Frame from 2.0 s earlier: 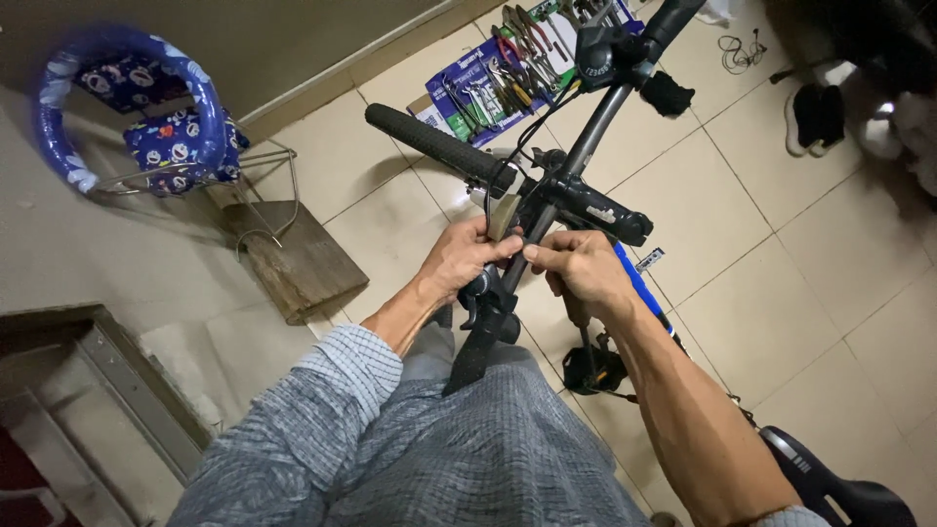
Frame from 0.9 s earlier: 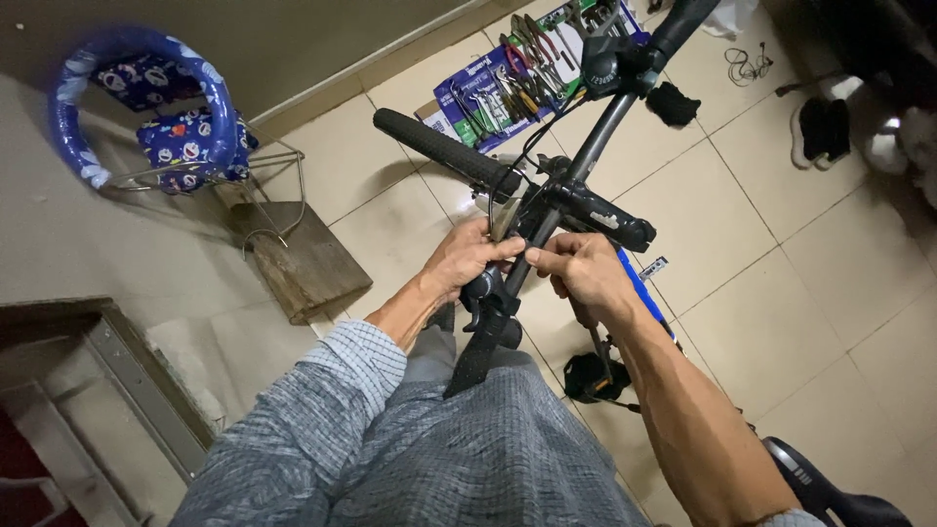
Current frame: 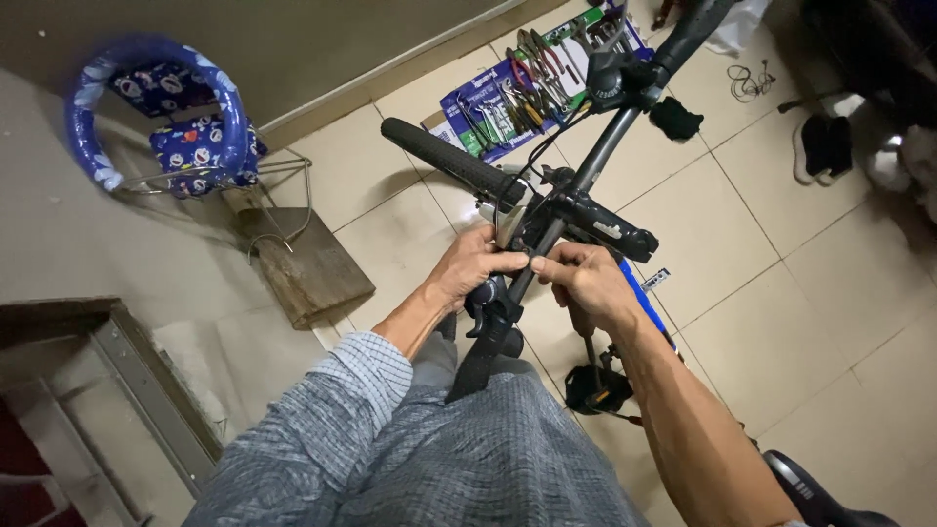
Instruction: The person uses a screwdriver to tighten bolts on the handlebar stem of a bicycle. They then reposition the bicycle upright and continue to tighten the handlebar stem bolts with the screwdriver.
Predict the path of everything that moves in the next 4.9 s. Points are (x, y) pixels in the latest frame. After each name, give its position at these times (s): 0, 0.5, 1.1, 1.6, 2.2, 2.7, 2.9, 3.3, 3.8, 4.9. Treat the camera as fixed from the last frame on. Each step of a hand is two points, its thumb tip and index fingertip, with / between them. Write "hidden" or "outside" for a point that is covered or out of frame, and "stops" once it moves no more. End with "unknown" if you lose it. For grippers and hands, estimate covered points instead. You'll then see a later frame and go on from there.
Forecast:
blue, black and white bicycle: (603, 246) (596, 248) (591, 248) (593, 247) (588, 249) (582, 246) (581, 248) (583, 248) (583, 249) (575, 239)
long screwdriver with brown handle: (586, 332) (663, 303) (597, 258) (599, 254) (585, 271) (568, 284) (574, 286) (578, 292) (574, 300) (522, 254)
right hand: (531, 264)/(543, 277) (660, 264)/(671, 244) (646, 227)/(665, 217) (653, 225)/(675, 220) (636, 262)/(640, 262) (596, 323)/(588, 290) (608, 322)/(606, 299) (611, 332)/(616, 312) (619, 331)/(605, 335) (505, 282)/(543, 266)

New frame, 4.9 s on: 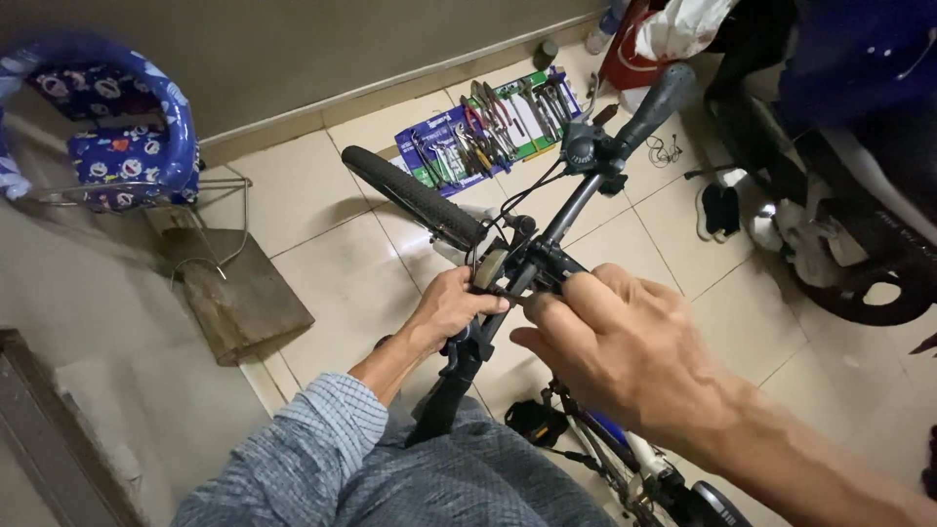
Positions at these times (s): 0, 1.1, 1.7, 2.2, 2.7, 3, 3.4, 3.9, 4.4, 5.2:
long screwdriver with brown handle: (533, 306) (536, 301) (527, 304) (512, 297) (530, 301) (545, 303) (569, 311) (561, 315) (557, 312) (639, 314)
left hand: (505, 305)/(497, 291) (505, 307)/(493, 296) (506, 306)/(492, 286) (506, 305)/(491, 290) (507, 306)/(483, 300) (505, 304)/(492, 289) (504, 308)/(491, 296) (508, 307)/(486, 301) (506, 307)/(486, 299) (494, 343)/(443, 282)
right hand: (516, 331)/(553, 318) (557, 312)/(592, 324) (528, 327)/(557, 346) (540, 319)/(548, 329) (567, 311)/(580, 329) (587, 322)/(580, 311) (587, 340)/(597, 313) (573, 338)/(601, 318) (569, 336)/(585, 307) (666, 333)/(664, 304)

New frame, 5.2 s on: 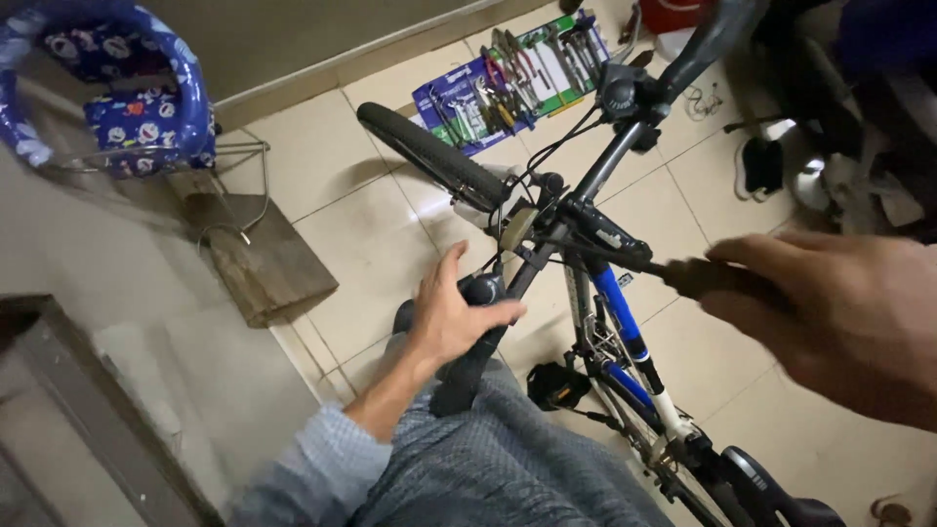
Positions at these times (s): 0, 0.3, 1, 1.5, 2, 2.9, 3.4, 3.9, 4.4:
blue, black and white bicycle: (593, 258) (596, 259) (611, 250) (617, 247) (616, 248) (620, 248) (616, 247) (618, 246) (619, 255)
long screwdriver with brown handle: (679, 275) (684, 301) (686, 348) (703, 352) (689, 364) (684, 364) (675, 374) stops
left hand: (518, 307)/(463, 244) (504, 371)/(443, 283) (467, 311)/(420, 235) (449, 269)/(433, 234) (454, 268)/(436, 234) (460, 274)/(438, 227) stops
right hand: (710, 296)/(709, 265) (728, 321)/(694, 298) (661, 370)/(671, 364) (668, 366)/(681, 371) (658, 375)/(666, 375) (652, 377)/(662, 379) (644, 385)/(654, 390) stops

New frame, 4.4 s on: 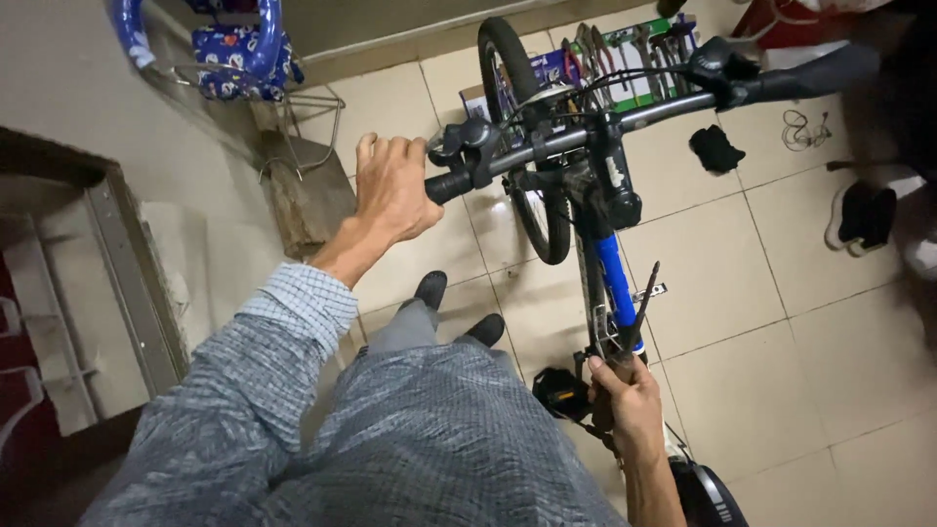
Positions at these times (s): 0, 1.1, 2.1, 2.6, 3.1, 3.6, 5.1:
blue, black and white bicycle: (597, 220) (595, 216) (597, 215) (601, 217) (601, 216) (601, 218) (600, 167)
long screwdriver with brown handle: (628, 351) (618, 351) (617, 355) (615, 352) (620, 357) (626, 366) (680, 153)
left hand: (432, 204)/(421, 149) (425, 201)/(416, 162) (432, 204)/(426, 125) (434, 205)/(424, 129) (439, 210)/(421, 118) (450, 209)/(413, 133) (467, 184)/(453, 125)
right hand: (590, 360)/(606, 372) (579, 357)/(601, 372) (582, 359)/(594, 367) (584, 358)/(601, 370) (585, 361)/(606, 375) (590, 371)/(606, 377) (641, 166)/(663, 178)

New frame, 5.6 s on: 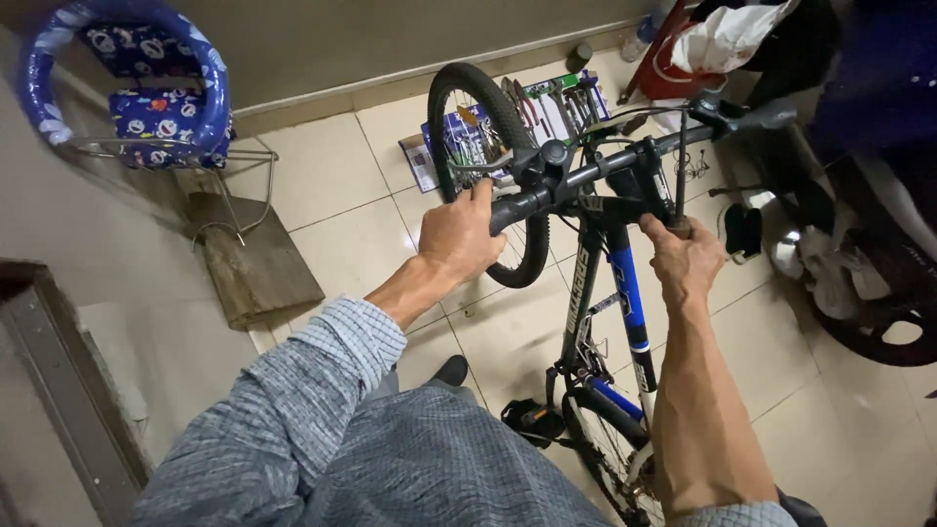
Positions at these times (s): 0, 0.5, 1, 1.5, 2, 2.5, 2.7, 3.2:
blue, black and white bicycle: (611, 227) (604, 221) (602, 235) (588, 253) (581, 259) stops
long screwdriver with brown handle: (679, 208) (678, 207) (666, 223) (628, 238) (617, 246) stops
left hand: (499, 242)/(486, 188) (498, 241)/(484, 189) (488, 255)/(473, 202) (445, 273)/(432, 225) (441, 277)/(423, 230) (439, 284)/(406, 208) (438, 285)/(410, 207) (434, 284)/(414, 211)
right hand: (643, 221)/(656, 233) (641, 221)/(655, 232) (634, 231)/(647, 244) (600, 252)/(618, 255) (588, 259)/(610, 256) stops

